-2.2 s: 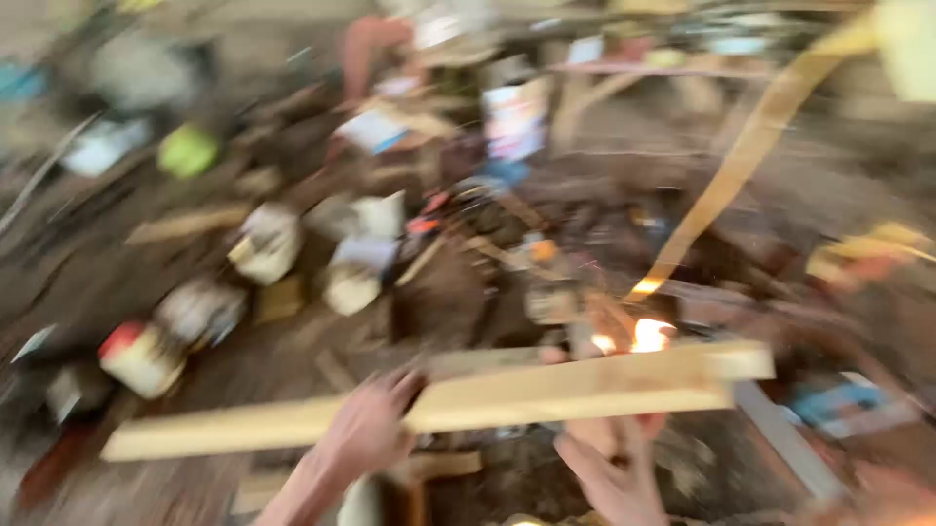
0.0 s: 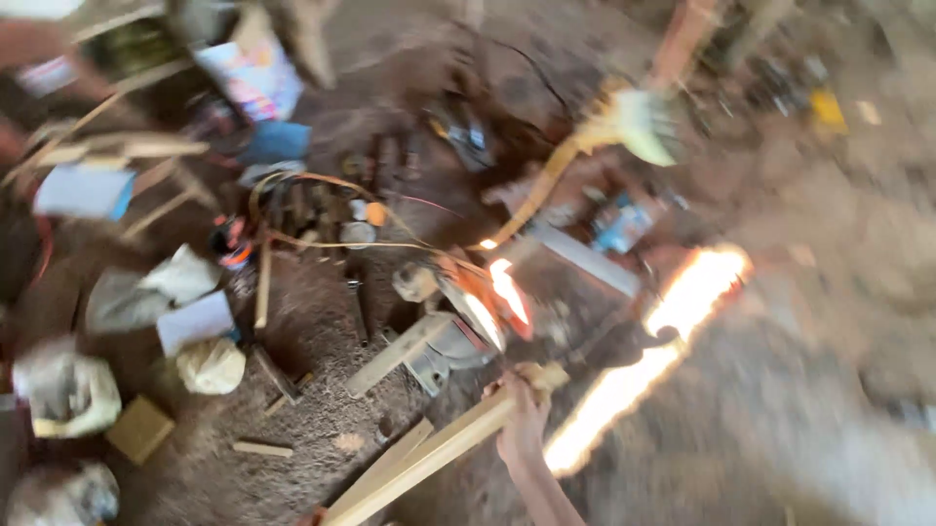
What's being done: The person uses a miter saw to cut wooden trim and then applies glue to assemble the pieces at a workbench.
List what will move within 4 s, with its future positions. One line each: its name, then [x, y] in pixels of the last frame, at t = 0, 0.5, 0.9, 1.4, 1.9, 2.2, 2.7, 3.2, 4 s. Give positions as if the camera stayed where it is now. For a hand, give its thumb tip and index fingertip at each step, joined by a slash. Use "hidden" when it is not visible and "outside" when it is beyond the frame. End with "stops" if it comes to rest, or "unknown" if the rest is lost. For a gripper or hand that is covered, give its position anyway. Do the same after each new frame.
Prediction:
long wooden trim strip: [431, 456] outside outside hidden hidden hidden hidden outside outside
right hand: [504, 373]/[515, 372] outside outside unknown

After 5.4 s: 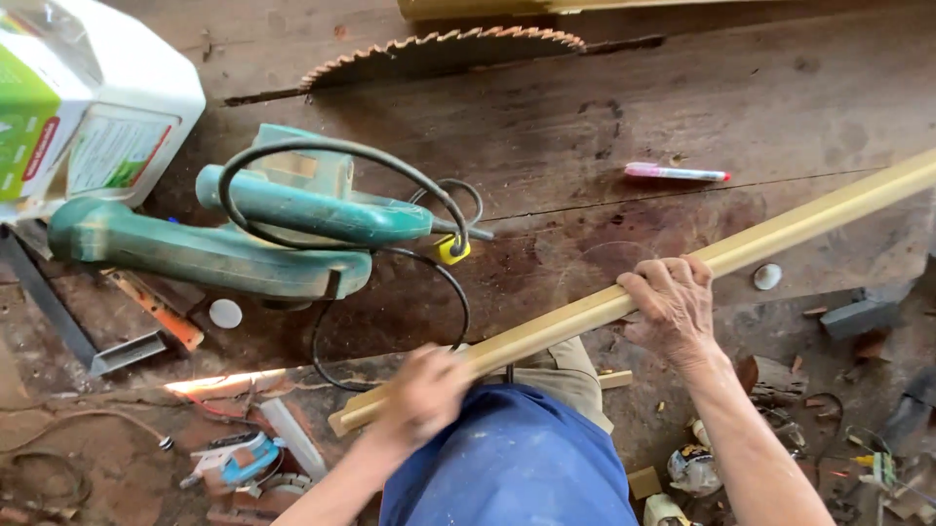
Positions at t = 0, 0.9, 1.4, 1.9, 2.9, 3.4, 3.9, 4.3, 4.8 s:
long wooden trim strip: [680, 273] [695, 275] [691, 271] [698, 264] [685, 263] [666, 272] [682, 268] [683, 291] [690, 287]
left hand: [466, 374]/[466, 380] [464, 393]/[471, 386] [499, 376]/[503, 375] [483, 399]/[495, 384] [457, 385]/[464, 380] [400, 399]/[414, 388] [379, 406]/[415, 394] [467, 393]/[471, 392] [460, 397]/[452, 397]
right hand: [623, 310]/[623, 281] [628, 308]/[624, 285] [619, 319]/[622, 287] [611, 312]/[622, 289] [589, 311]/[633, 286] [595, 281]/[630, 283] [614, 298]/[633, 293] [633, 287]/[635, 291] [639, 291]/[640, 291]

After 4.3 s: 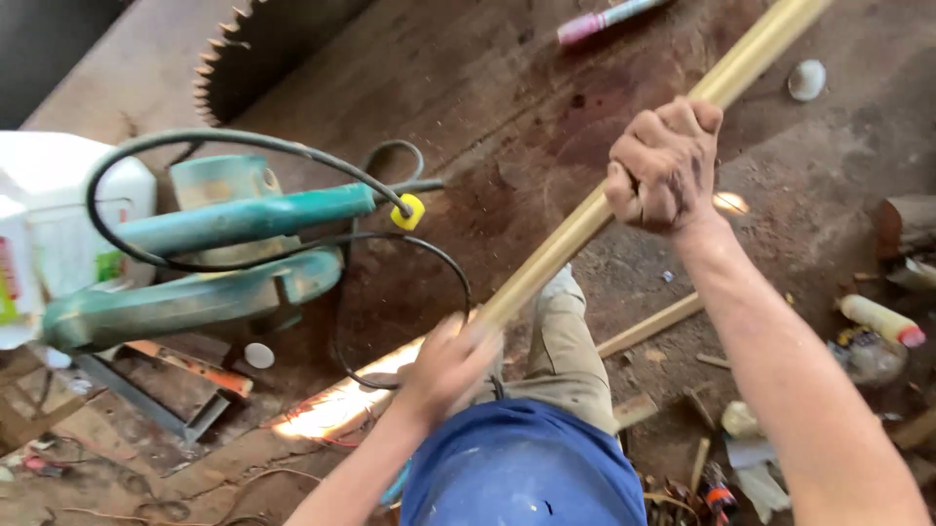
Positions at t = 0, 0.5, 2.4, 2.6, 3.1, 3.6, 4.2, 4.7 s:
long wooden trim strip: [673, 139] [679, 130] [674, 136] [686, 119] outside outside outside outside
small piece of sandpaper: hidden hidden hidden hidden hidden [647, 153] [610, 203] [613, 192]
left hand: [484, 349]/[488, 346] [481, 355]/[474, 358] [424, 415]/[437, 408] [493, 348]/[508, 336] [608, 215]/[623, 201] [654, 166]/[662, 158] [623, 209]/[630, 213] [629, 197]/[629, 198]
right hand: [612, 163]/[622, 168] [619, 164]/[623, 164] [664, 136]/[658, 155] [600, 178]/[622, 174] outside outside outside outside

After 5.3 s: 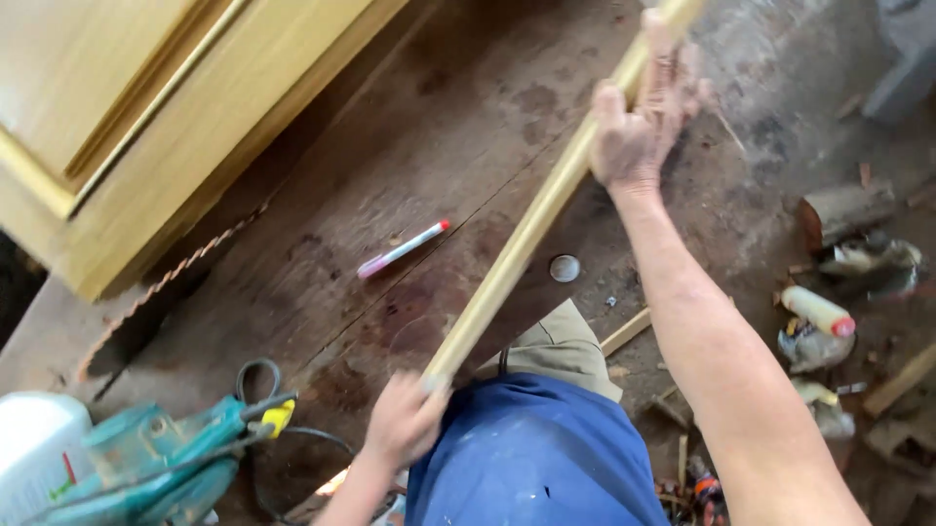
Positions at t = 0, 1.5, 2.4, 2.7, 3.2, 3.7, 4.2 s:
long wooden trim strip: [570, 172] [524, 214] [507, 254] [522, 235] [532, 227] [507, 275] [534, 243]
small piece of sandpaper: [433, 384] [384, 449] hidden hidden [343, 510] [361, 487] [381, 462]
left hand: [437, 397]/[445, 388] [389, 456]/[395, 452] [394, 436]/[410, 430] [419, 417]/[429, 421] outside/[361, 513] [414, 454]/[420, 443] [398, 473]/[394, 478]
right hand: [606, 86]/[651, 16] [596, 73]/[592, 50] [622, 68]/[619, 44] [623, 80]/[618, 52] [623, 80]/[621, 52] unknown

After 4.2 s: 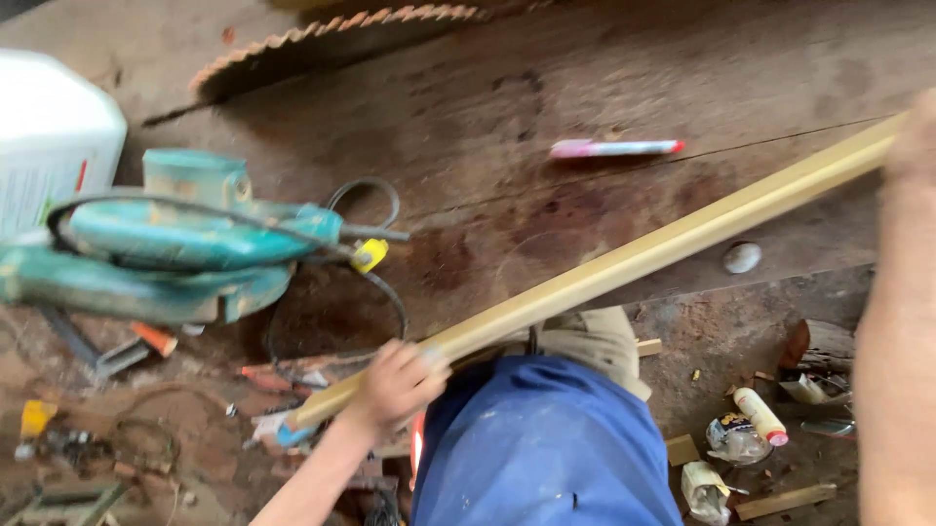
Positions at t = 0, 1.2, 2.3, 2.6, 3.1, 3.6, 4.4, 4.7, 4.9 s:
long wooden trim strip: [702, 229] [805, 189] [791, 201] [789, 201] [812, 211] [902, 155] [854, 183] [825, 195] [812, 202]
left hand: [447, 377]/[441, 380] [754, 234]/[772, 242] [756, 236]/[736, 239] [512, 352]/[525, 353] [641, 320]/[636, 319] [752, 243]/[793, 234] [706, 266]/[740, 249] [743, 258]/[791, 236] [740, 263]/[795, 240]
right hand: [931, 88]/[919, 108] [933, 113]/outside [916, 120]/outside [916, 117]/outside [836, 173]/[920, 124] outside outside outside outside

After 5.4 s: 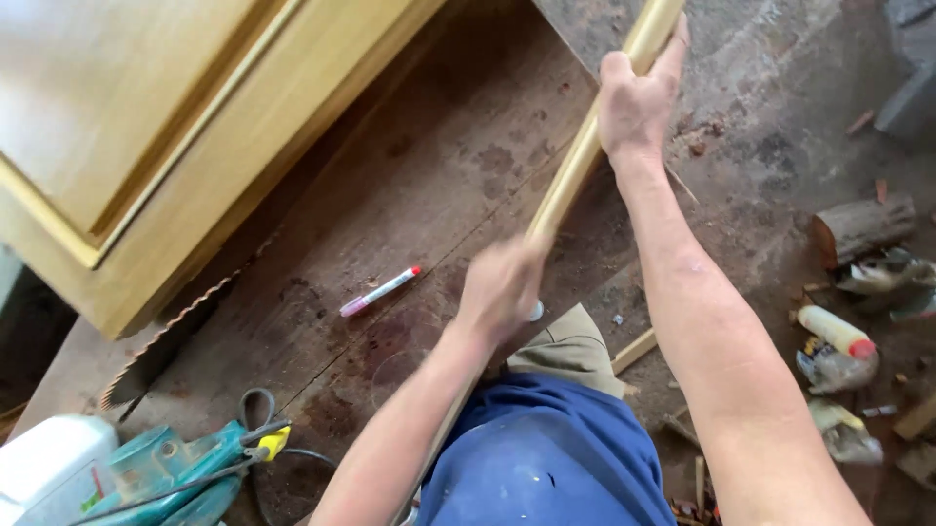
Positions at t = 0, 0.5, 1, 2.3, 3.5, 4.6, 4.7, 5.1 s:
long wooden trim strip: [541, 234] [530, 252] [532, 257] [552, 218] [538, 246] [532, 252] [540, 240] [599, 191]
left hand: [533, 265]/[549, 246] [517, 278]/[504, 303] [511, 306]/[511, 323] [494, 362]/[502, 359] [513, 340]/[508, 348] [448, 426]/[455, 415] [509, 309]/[515, 308] [568, 276]/[583, 266]
right hand: [618, 62]/[677, 7] [613, 66]/[674, 8] [610, 66]/[684, 3] [609, 71]/[685, 9] [609, 66]/[689, 4] [616, 68]/[708, 9] [617, 72]/[712, 9] outside

